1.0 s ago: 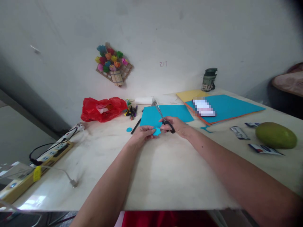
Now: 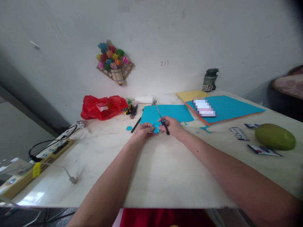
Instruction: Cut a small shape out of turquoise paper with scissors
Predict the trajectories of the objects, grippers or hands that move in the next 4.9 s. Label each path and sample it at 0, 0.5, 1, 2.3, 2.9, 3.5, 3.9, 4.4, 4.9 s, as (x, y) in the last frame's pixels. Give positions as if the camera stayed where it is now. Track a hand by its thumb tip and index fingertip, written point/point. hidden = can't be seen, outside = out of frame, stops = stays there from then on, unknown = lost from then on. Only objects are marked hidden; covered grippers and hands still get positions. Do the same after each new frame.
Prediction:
black-handled scissors: (162, 121) (161, 124) (163, 119) (163, 120) (164, 125) (163, 127) stops
small turquoise paper piece: (156, 129) (158, 135) (157, 130) (155, 128) (151, 123) stops
left hand: (155, 127)/(152, 127) (158, 133)/(155, 132) (157, 130)/(154, 128) (157, 128)/(155, 129) (152, 123)/(150, 123) stops
right hand: (158, 128)/(159, 121) (159, 131)/(157, 124) (158, 127)/(159, 119) (158, 126)/(160, 120) (160, 128)/(163, 130) (159, 132)/(160, 130) (159, 131)/(161, 132) (159, 132)/(161, 132) (159, 131)/(163, 135)

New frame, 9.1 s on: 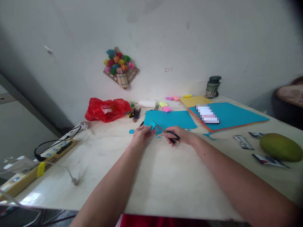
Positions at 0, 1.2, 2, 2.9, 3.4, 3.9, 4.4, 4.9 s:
black-handled scissors: (166, 132) (169, 126) (167, 128) (167, 129) (157, 133) (153, 132) (154, 127) (161, 130)
small turquoise paper piece: (151, 125) (148, 122) (149, 124) (146, 122) stops
left hand: (152, 127)/(148, 128) (146, 123)/(144, 124) (151, 126)/(148, 127) (147, 123)/(145, 125) (141, 122)/(140, 123) (140, 122)/(139, 124) (142, 123)/(141, 125) (142, 123)/(143, 124)
right hand: (163, 134)/(167, 139) (165, 125)/(168, 130) (164, 128)/(167, 132) (163, 130)/(168, 134) (154, 131)/(157, 138) (148, 128)/(152, 135) (149, 122)/(153, 130) (162, 135)/(162, 129)

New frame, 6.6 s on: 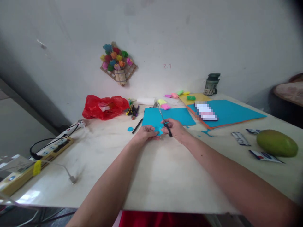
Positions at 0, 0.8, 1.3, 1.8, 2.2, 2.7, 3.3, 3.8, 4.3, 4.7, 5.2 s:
black-handled scissors: (165, 122) (165, 126) (165, 129) (163, 131) stops
small turquoise paper piece: (159, 132) (153, 124) stops
left hand: (159, 131)/(155, 131) (155, 125)/(153, 127) (152, 125)/(151, 125) (153, 126)/(151, 126) stops
right hand: (160, 130)/(161, 123) (161, 128)/(164, 130) (162, 131)/(166, 135) (161, 134)/(164, 136) stops

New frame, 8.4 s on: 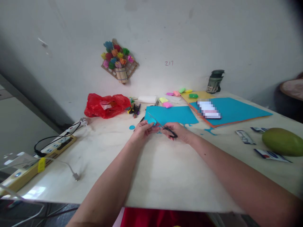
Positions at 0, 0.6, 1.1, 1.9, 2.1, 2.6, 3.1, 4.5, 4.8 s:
small turquoise paper piece: (152, 122) (153, 124) (152, 126) (153, 126) (152, 126) (153, 126) (153, 126) (156, 126) (156, 127)

